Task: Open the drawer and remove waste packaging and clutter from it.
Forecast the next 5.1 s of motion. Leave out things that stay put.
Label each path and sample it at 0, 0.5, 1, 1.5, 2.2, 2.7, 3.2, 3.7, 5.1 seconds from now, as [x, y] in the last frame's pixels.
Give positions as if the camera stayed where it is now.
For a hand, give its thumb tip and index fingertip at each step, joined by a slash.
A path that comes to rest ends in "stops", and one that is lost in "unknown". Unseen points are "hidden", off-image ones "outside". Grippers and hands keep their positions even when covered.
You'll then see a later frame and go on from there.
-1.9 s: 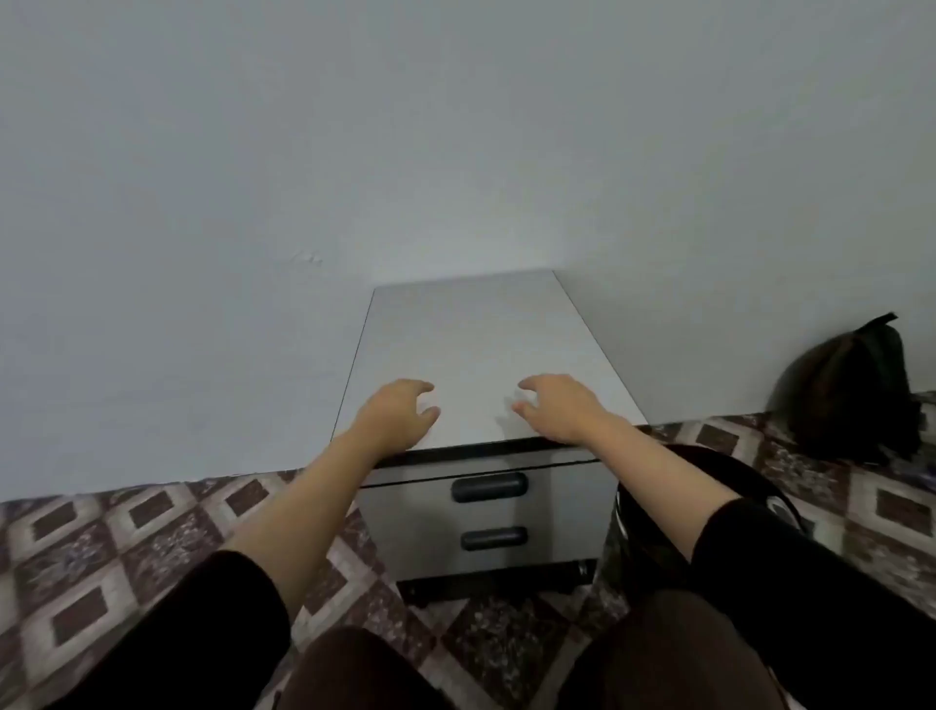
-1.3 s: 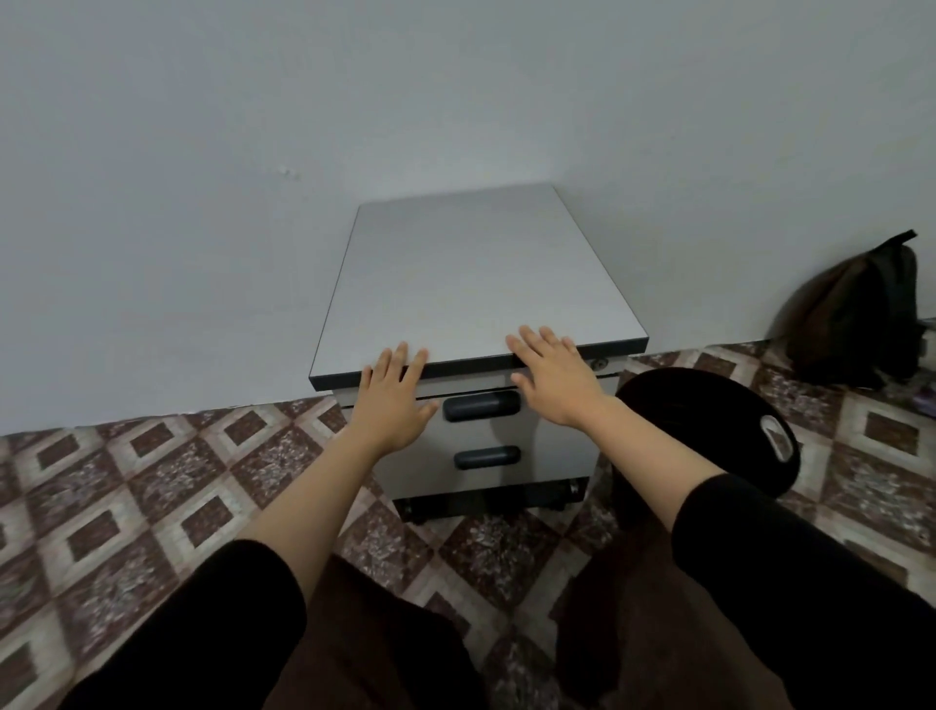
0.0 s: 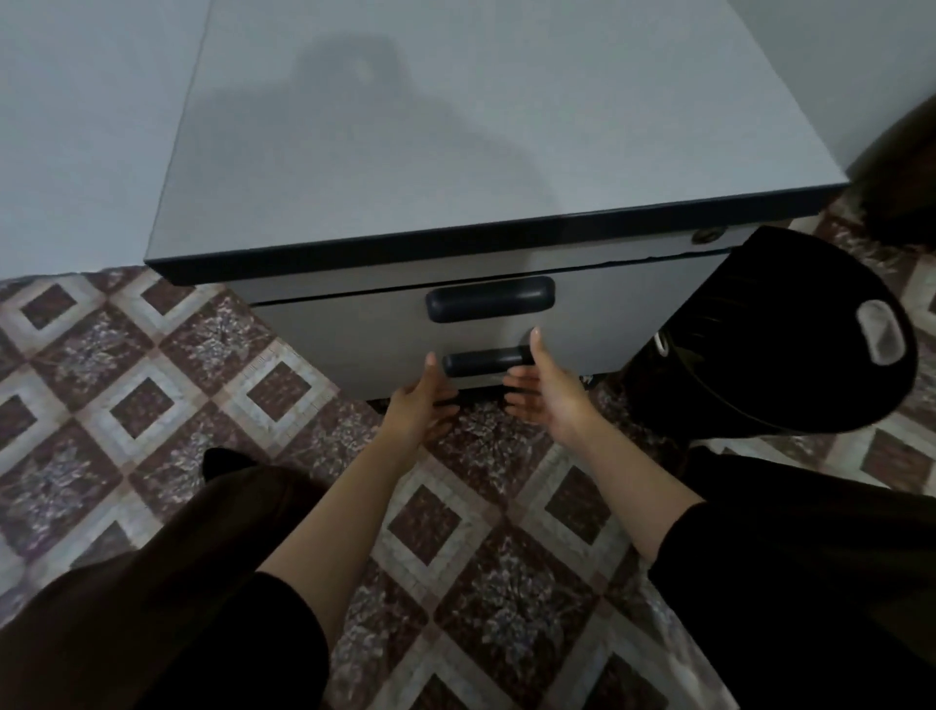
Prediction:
lower cabinet drawer: [486, 363] [488, 364] [490, 392] [502, 484] [505, 519] [505, 523] [505, 588] [518, 594] [518, 594]
white stapler set card with clear tray: hidden hidden hidden [478, 369] [478, 369] [478, 369] [478, 369] [478, 369] [598, 443]
purple packaging card: hidden hidden hidden [464, 445] [464, 445] [464, 445] [464, 445] [464, 445] [478, 481]
left hand: [433, 353]/[451, 380] [437, 341]/[460, 375] [453, 365]/[472, 406] [469, 485]/[483, 515] [476, 585]/[475, 516] [485, 570]/[488, 511] [488, 651]/[491, 592] [462, 538]/[452, 503] [434, 456]/[419, 420]
right hand: [529, 332]/[506, 374] [535, 335]/[514, 368] [514, 359]/[507, 393] [533, 479]/[534, 508] [517, 569]/[504, 495] [525, 571]/[493, 514] [533, 646]/[499, 600] [517, 498]/[513, 496] [607, 437]/[599, 426]

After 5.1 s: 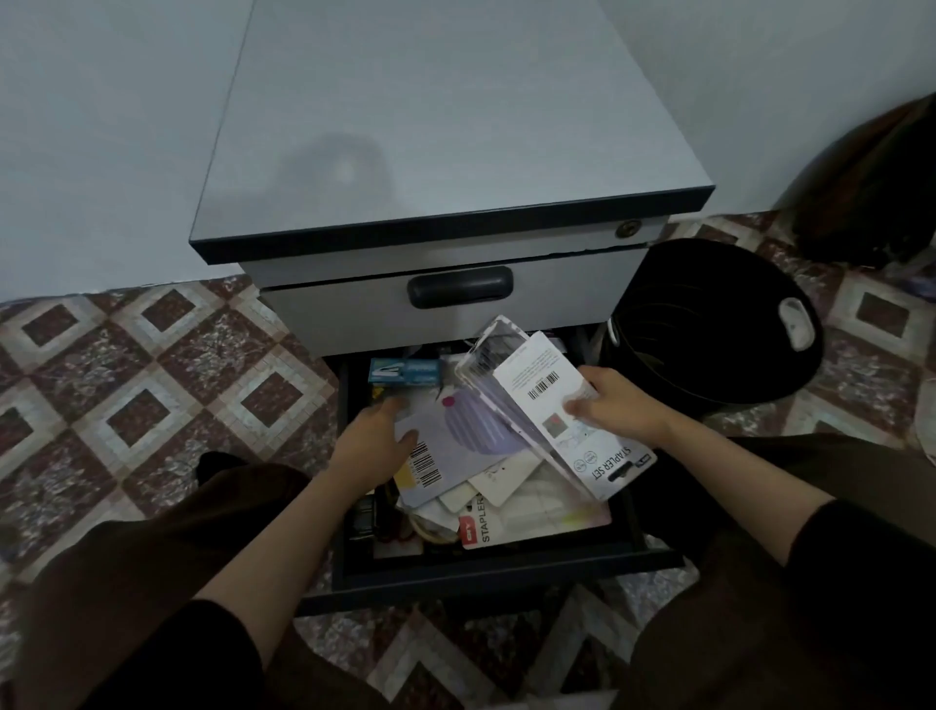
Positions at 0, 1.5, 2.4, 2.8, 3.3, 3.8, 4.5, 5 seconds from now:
white stapler set card with clear tray: [556, 410] [585, 410] [761, 356] [822, 330] [767, 344] [661, 371] stops
purple packaging card: [453, 442] [485, 474] [630, 388] [718, 333] [709, 358] hidden hidden hidden
left hand: [416, 428]/[403, 400] [463, 440]/[455, 430] [578, 371]/[585, 356] [679, 309]/[672, 316] [670, 326]/[667, 326] [628, 337]/[627, 338] [398, 419]/[401, 424] [393, 470]/[376, 446]
right hand: [563, 404]/[556, 395] [601, 401]/[593, 392] [814, 353]/[813, 334] [892, 315]/[883, 304] [834, 338]/[811, 327] [744, 346]/[737, 354] [541, 413]/[527, 419] [498, 430]/[489, 424]

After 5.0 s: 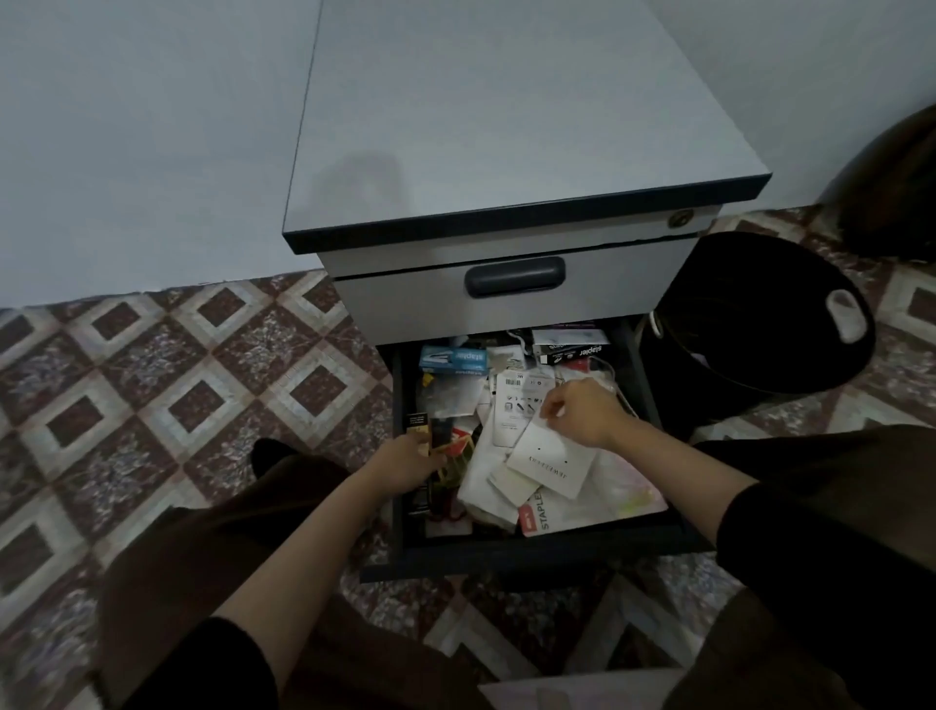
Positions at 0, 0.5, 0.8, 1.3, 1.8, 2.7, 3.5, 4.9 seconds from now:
yellow glue pack with white wrapper: [418, 466] [420, 439] [427, 439] [439, 440] [452, 441] [516, 436] [461, 415] [465, 413]
white cards with clear blister: [553, 455] [549, 472] [553, 475] [549, 474] [564, 474] [565, 459] [550, 446] [540, 453]
left hand: [448, 451]/[429, 430] [460, 443]/[449, 423] [455, 429]/[452, 415] [461, 452]/[458, 417] [458, 453]/[430, 415] [532, 420]/[500, 411] [472, 391]/[454, 389] [470, 386]/[455, 384]
right hand: [547, 416]/[537, 411] [539, 476]/[519, 419] [541, 477]/[527, 412] [533, 478]/[497, 405] [552, 475]/[520, 408] [597, 419]/[594, 392] [584, 399]/[601, 386] [581, 421]/[590, 397]

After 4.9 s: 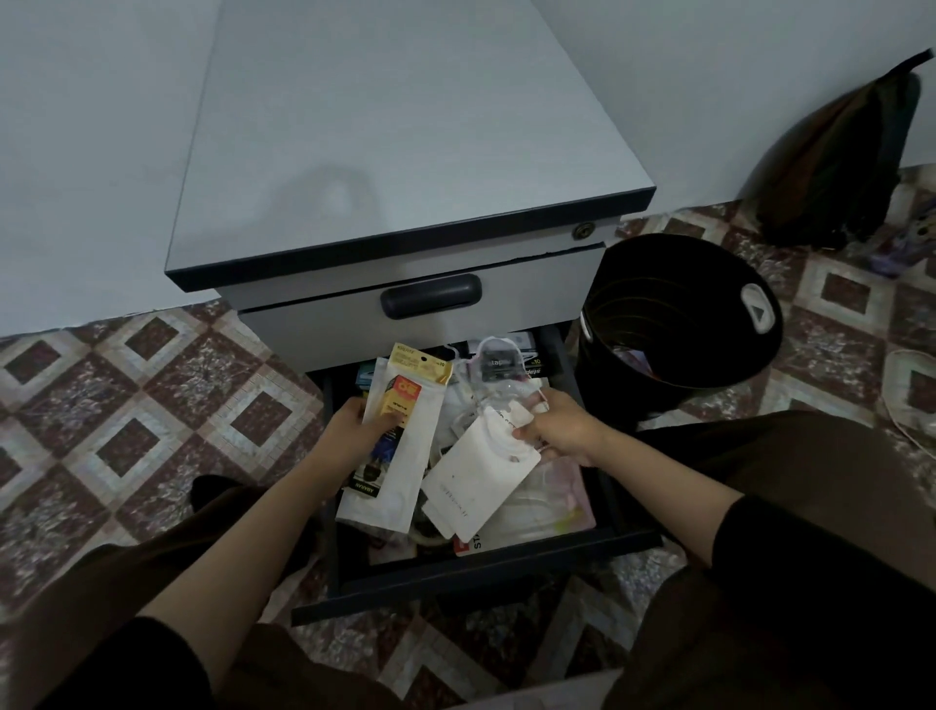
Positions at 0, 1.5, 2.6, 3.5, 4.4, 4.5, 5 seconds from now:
yellow glue pack with white wrapper: [395, 436] [664, 324] [661, 338] hidden hidden hidden hidden
white cards with clear blister: [484, 466] [776, 298] [646, 360] stops
pink stapler set package: [537, 507] [537, 507] [537, 507] [519, 502] [518, 491] [530, 467] [573, 419]
left hand: [398, 409]/[384, 407] [656, 295]/[633, 300] [624, 292]/[612, 288] [393, 448]/[398, 449] [402, 443]/[406, 449] [407, 443]/[410, 446] [462, 446]/[431, 439]
right hand: [513, 433]/[521, 409] [866, 273]/[890, 261] [709, 303]/[723, 307] [501, 477]/[494, 436] [500, 455]/[513, 446] [516, 430]/[530, 435] [574, 384]/[576, 377]

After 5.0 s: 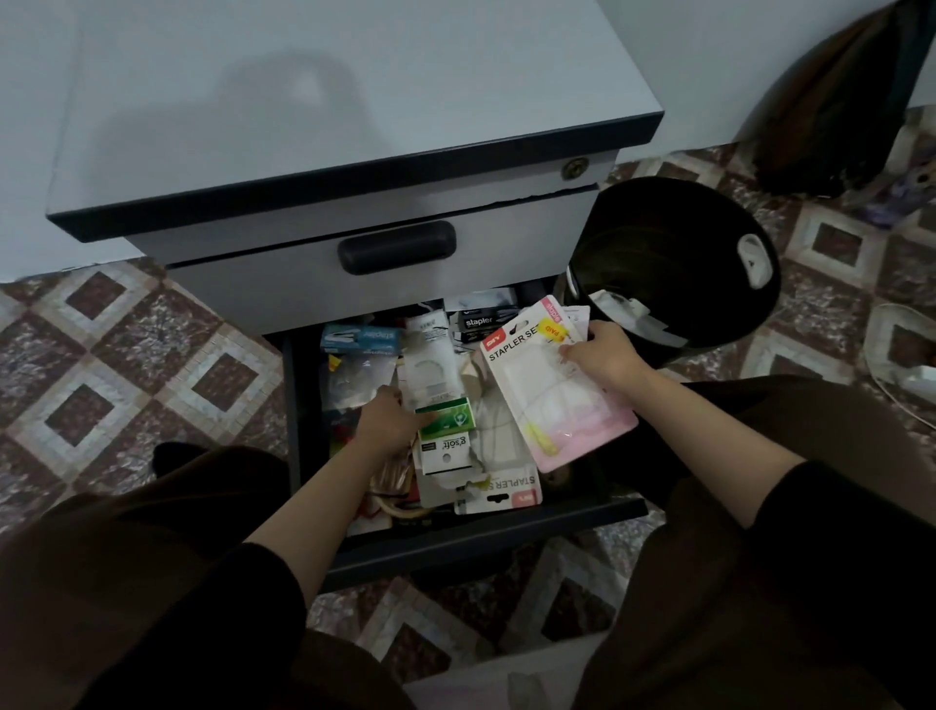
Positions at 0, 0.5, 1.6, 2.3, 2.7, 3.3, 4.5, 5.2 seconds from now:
pink stapler set package: [557, 384] [553, 389] [555, 378] [568, 351] [659, 314] [755, 280] [654, 284] [631, 310]
green and white packaging: [440, 410] [441, 410] [442, 418] [444, 396] [529, 374] [659, 297] [643, 284] hidden
left hand: [438, 413]/[405, 405] [432, 406]/[420, 400] [425, 421]/[430, 408] [421, 398]/[446, 378] [502, 374]/[513, 350] [634, 279]/[643, 286] [624, 225]/[607, 243] [549, 302]/[553, 311]
right hand: [559, 346]/[562, 338] [559, 352]/[555, 343] [568, 348]/[564, 333] [606, 323]/[588, 315] [735, 275]/[741, 247] [882, 240]/[892, 225] [732, 214]/[759, 247] [570, 294]/[581, 309]

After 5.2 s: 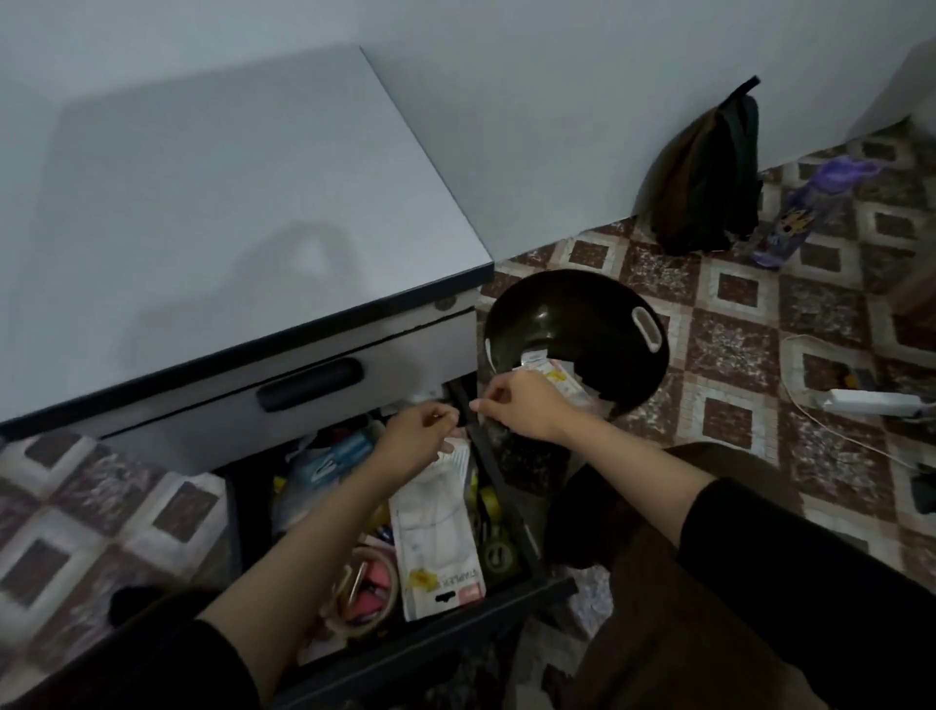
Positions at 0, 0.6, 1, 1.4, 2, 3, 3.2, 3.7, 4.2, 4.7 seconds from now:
white stapler blister package: [436, 542] [437, 539] [438, 539] [445, 535] [445, 521] [453, 511] [440, 517] [413, 512] [422, 528] [436, 530]
clear plastic wrapper: [304, 495] [304, 495] [304, 495] [304, 495] [304, 495] [318, 494] [317, 491] [311, 494] [331, 483] [330, 486]
left hand: [452, 409]/[459, 414] [313, 547]/[320, 537] [334, 567]/[320, 535] [345, 577]/[319, 545] [347, 581]/[327, 538] [332, 499]/[276, 484] [324, 494]/[271, 486] [312, 501]/[287, 497] [325, 490]/[293, 489] [338, 501]/[307, 531]
right hand: [468, 400]/[483, 408] [431, 528]/[458, 486] [438, 525]/[456, 495] [439, 517]/[444, 502] [438, 503]/[446, 487] [445, 498]/[443, 482] [432, 502]/[417, 486] [389, 499]/[371, 477] [402, 517]/[400, 477] [413, 522]/[419, 498]

